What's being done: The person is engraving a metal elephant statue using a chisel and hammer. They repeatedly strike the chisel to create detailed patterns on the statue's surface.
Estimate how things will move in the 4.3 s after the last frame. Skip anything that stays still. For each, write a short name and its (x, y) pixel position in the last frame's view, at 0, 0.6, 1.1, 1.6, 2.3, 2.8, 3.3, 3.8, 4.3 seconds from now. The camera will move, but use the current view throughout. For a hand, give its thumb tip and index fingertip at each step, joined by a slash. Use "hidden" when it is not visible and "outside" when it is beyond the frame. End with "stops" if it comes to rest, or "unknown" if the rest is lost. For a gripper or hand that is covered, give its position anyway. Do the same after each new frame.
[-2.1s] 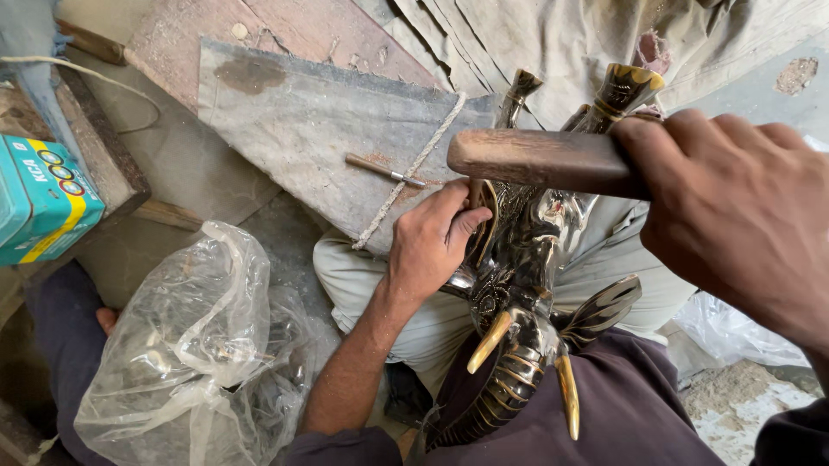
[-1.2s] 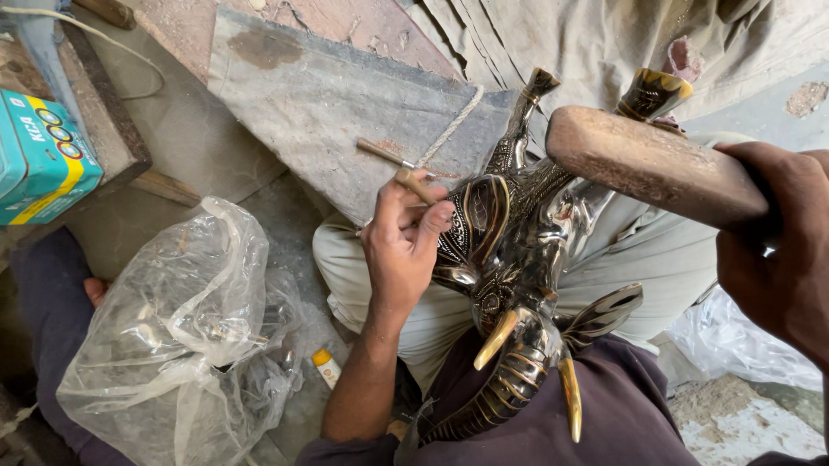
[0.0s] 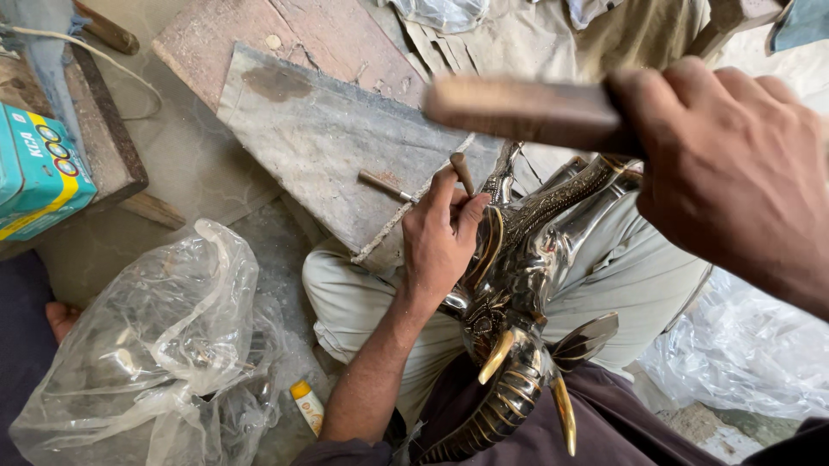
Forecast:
wooden mallet stick: (622, 120) (692, 199) (690, 221) (621, 147) (534, 185) (650, 153) (664, 181) (642, 267) (663, 214)
wooden-handled chisel: (465, 179) (518, 184) (453, 167) (452, 188) (457, 189) (460, 190) (494, 186) (542, 212) (476, 194)
left hand: (486, 195)/(466, 175) (503, 202)/(524, 168) (478, 189)/(464, 177) (475, 199)/(459, 191) (452, 220)/(434, 215) (478, 211)/(461, 196) (501, 215)/(489, 188) (504, 215)/(536, 209) (492, 215)/(479, 191)
right hand: (648, 138)/(638, 93) (687, 220)/(698, 172) (681, 240)/(700, 212) (619, 142)/(614, 103) (524, 184)/(491, 150) (638, 157)/(640, 124) (676, 207)/(680, 160) (641, 282)/(659, 248) (657, 228)/(678, 191)

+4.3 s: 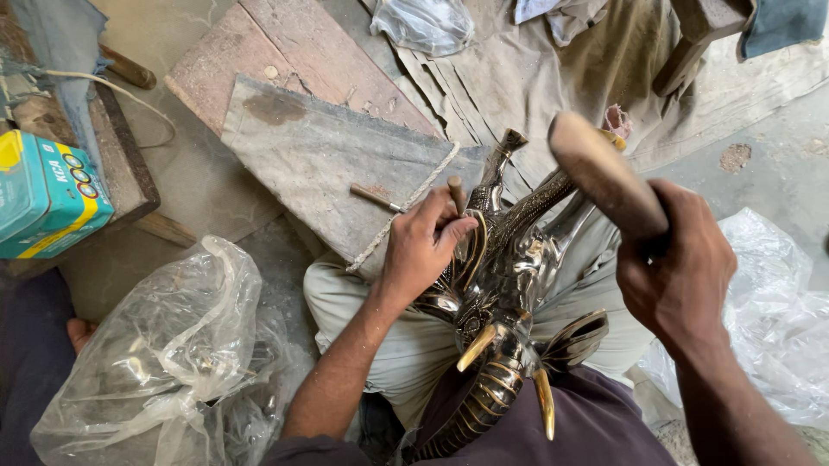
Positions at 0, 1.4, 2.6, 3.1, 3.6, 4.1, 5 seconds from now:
wooden mallet stick: (637, 211) (648, 214) (648, 229) (646, 227) (647, 193) (667, 191) (643, 184)
wooden-handled chisel: (459, 201) (506, 206) (502, 206) (493, 201) (490, 194) (483, 200) (484, 199)
left hand: (475, 220)/(462, 197) (491, 228)/(501, 198) (479, 227)/(497, 195) (486, 222)/(495, 190) (483, 223)/(486, 189) (488, 222)/(483, 188) (485, 225)/(481, 195)
right hand: (634, 225)/(649, 188) (635, 239)/(655, 193) (638, 254)/(661, 208) (650, 233)/(645, 195) (645, 205)/(647, 161) (674, 204)/(660, 152) (640, 208)/(620, 159)

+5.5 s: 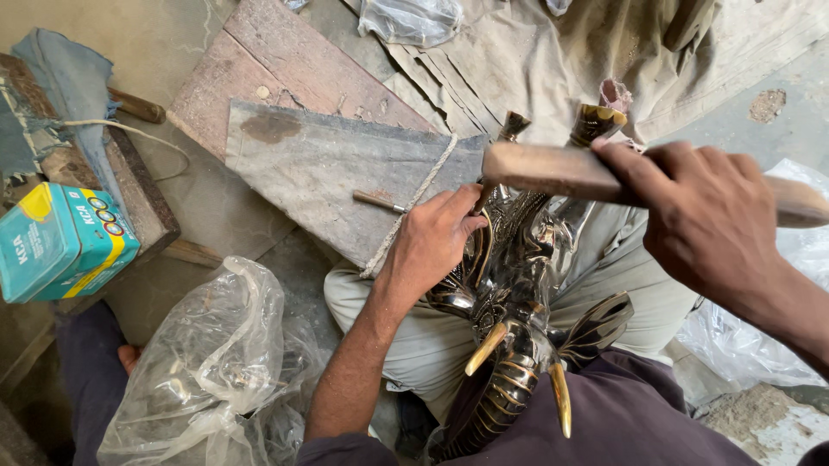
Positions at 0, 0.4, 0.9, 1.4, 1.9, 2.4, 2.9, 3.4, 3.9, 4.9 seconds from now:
wooden mallet stick: (654, 184) (653, 164) (646, 176) (634, 147) (648, 138) (629, 144) (631, 163) (675, 179) (646, 238) (585, 85)
wooden-handled chisel: (483, 197) (488, 194) (488, 193) (463, 195) (463, 194) (465, 192) (464, 191) (430, 191) (381, 208) (372, 230)
metal elephant statue: (523, 278) (523, 278) (523, 278) (523, 278) (523, 278) (523, 278) (523, 278) (523, 278) (504, 264) (486, 261)
left hand: (486, 221)/(479, 189) (489, 221)/(484, 191) (486, 216)/(485, 188) (478, 214)/(464, 196) (477, 211)/(462, 193) (476, 210)/(464, 187) (477, 207)/(464, 184) (450, 203)/(438, 193) (408, 211)/(398, 203) (392, 226)/(377, 223)
right hand: (653, 190)/(636, 126) (643, 200)/(630, 143) (646, 194)/(629, 136) (638, 162)/(613, 110) (669, 153)/(639, 88) (640, 168)/(620, 118) (645, 168)/(623, 119) (651, 211)/(679, 170) (617, 277)/(606, 251) (583, 146)/(592, 58)

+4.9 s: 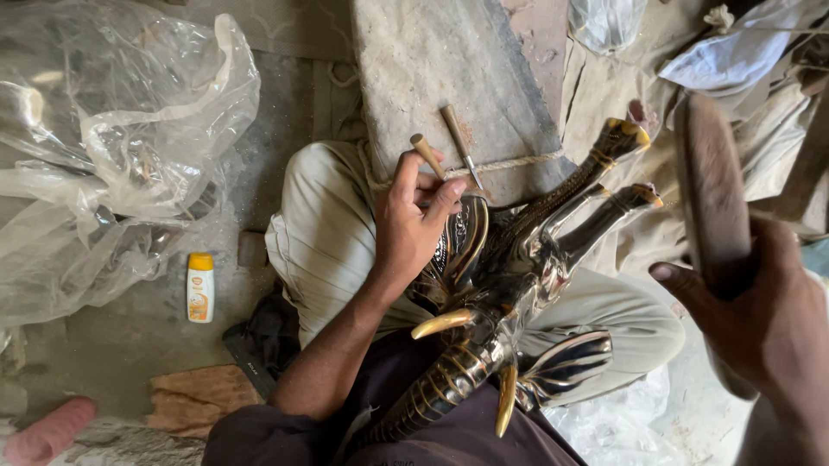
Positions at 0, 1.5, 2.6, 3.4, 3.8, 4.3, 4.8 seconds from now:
wooden mallet stick: (721, 246) (601, 110) (606, 121) (591, 123) (583, 125) (601, 141) (576, 131)
wooden-handled chisel: (433, 162) (446, 169) (452, 162) (435, 193) (437, 192) (439, 195) (437, 185)
left hand: (459, 181)/(442, 159) (469, 186)/(450, 175) (471, 185)/(457, 165) (462, 202)/(441, 199) (462, 203)/(445, 200) (465, 205)/(446, 205) (464, 202)/(446, 198)
right hand: (667, 282)/(744, 233) (605, 111)/(592, 91) (614, 128)/(612, 78) (526, 116)/(521, 89) (543, 124)/(537, 101) (563, 122)/(556, 104) (571, 125)/(563, 104)

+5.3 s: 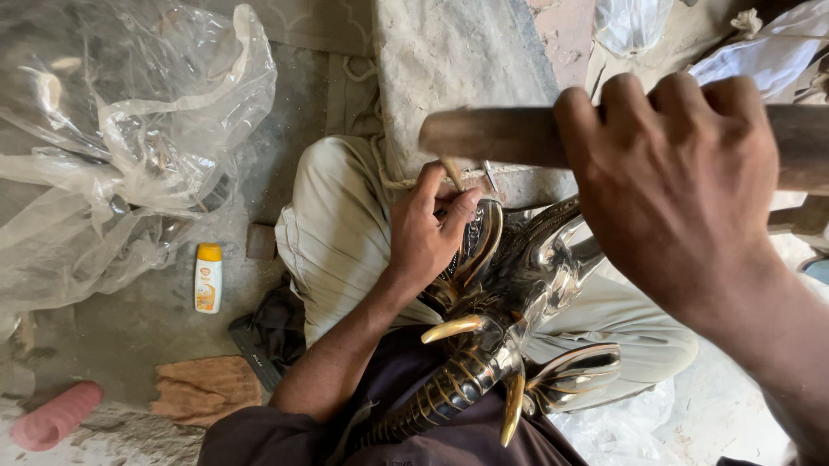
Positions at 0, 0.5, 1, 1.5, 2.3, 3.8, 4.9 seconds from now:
wooden mallet stick: (635, 142) (597, 120) (663, 172) (704, 228) (693, 208) (680, 197) (654, 227)
wooden-handled chisel: (455, 177) (450, 179) (501, 177) (495, 181) (496, 173) (517, 185) (504, 216)
left hand: (475, 192)/(458, 184) (480, 196)/(462, 194) (504, 206)/(497, 182) (503, 205)/(495, 183) (508, 197)/(499, 178) (519, 206)/(509, 186) (508, 239)/(498, 217)
right hand: (602, 120)/(609, 112) (608, 110)/(590, 69) (679, 176)/(672, 136) (690, 257)/(724, 203) (690, 222)/(701, 163) (682, 204)/(690, 167) (663, 241)/(664, 186)

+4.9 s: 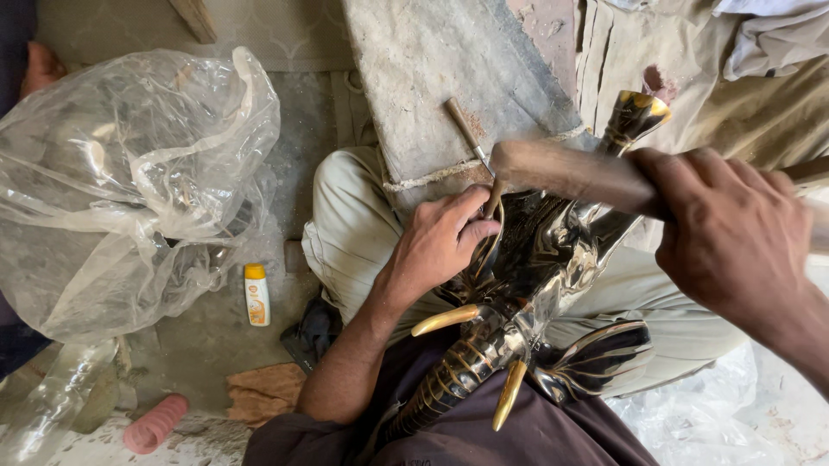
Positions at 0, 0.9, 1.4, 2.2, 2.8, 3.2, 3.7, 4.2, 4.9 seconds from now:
wooden mallet stick: (661, 192) (672, 184) (666, 190) (670, 181) (671, 181) (676, 187) (666, 204) (659, 197) (547, 134)
wooden-handled chisel: (494, 201) (499, 193) (499, 187) (500, 183) (498, 188) (498, 190) (497, 189) (462, 179) (421, 190)
left hand: (500, 223)/(487, 203) (499, 223)/(498, 192) (501, 218)/(489, 201) (500, 215)/(492, 192) (496, 217)/(491, 187) (492, 217)/(492, 190) (495, 216)/(494, 190) (474, 194)/(461, 181) (447, 203)/(433, 196)
right hand: (674, 205)/(666, 146) (679, 211)/(665, 160) (678, 204)/(682, 153) (670, 203)/(677, 143) (660, 204)/(676, 150) (682, 210)/(677, 158) (668, 215)/(670, 167) (652, 206)/(668, 159) (489, 138)/(466, 96)

